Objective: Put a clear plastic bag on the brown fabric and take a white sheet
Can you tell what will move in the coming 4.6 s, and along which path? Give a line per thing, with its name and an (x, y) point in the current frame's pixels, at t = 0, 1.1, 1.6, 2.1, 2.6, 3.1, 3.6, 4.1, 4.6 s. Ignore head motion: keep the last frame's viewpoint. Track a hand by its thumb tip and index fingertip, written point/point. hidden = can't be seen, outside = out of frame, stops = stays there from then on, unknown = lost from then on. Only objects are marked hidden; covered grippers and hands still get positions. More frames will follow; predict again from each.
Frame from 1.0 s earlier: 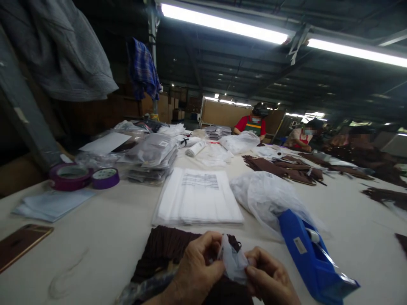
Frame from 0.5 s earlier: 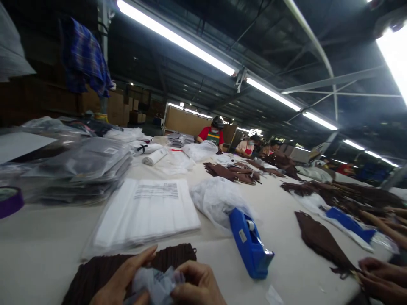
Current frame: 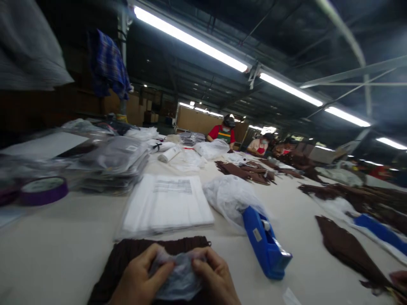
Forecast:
small clear plastic bag: (177, 275) (173, 270) (177, 257) (183, 261) (181, 261) (179, 263) (168, 271) stops
left hand: (172, 259)/(162, 270) (159, 252)/(176, 241) unknown
right hand: (195, 259)/(194, 263) (182, 249)/(186, 256) (186, 250)/(184, 250) (192, 231)/(190, 233) (176, 216)/(175, 218) (177, 211)/(176, 217) (177, 211)/(176, 216) (175, 215)/(176, 216) (174, 215)/(181, 214)

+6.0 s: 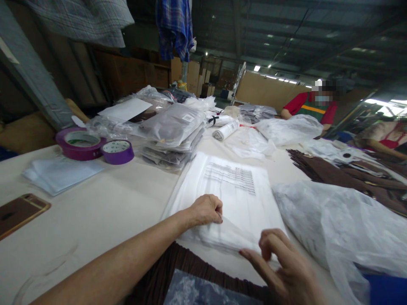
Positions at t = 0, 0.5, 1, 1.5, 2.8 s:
white translucent sheet with printed text: (224, 197) (228, 198) (228, 197) (226, 199) (231, 207)
left hand: (219, 222)/(218, 220) (226, 218)/(224, 218) (211, 211)/(216, 213) (177, 191)/(183, 193) (164, 208)/(154, 211)

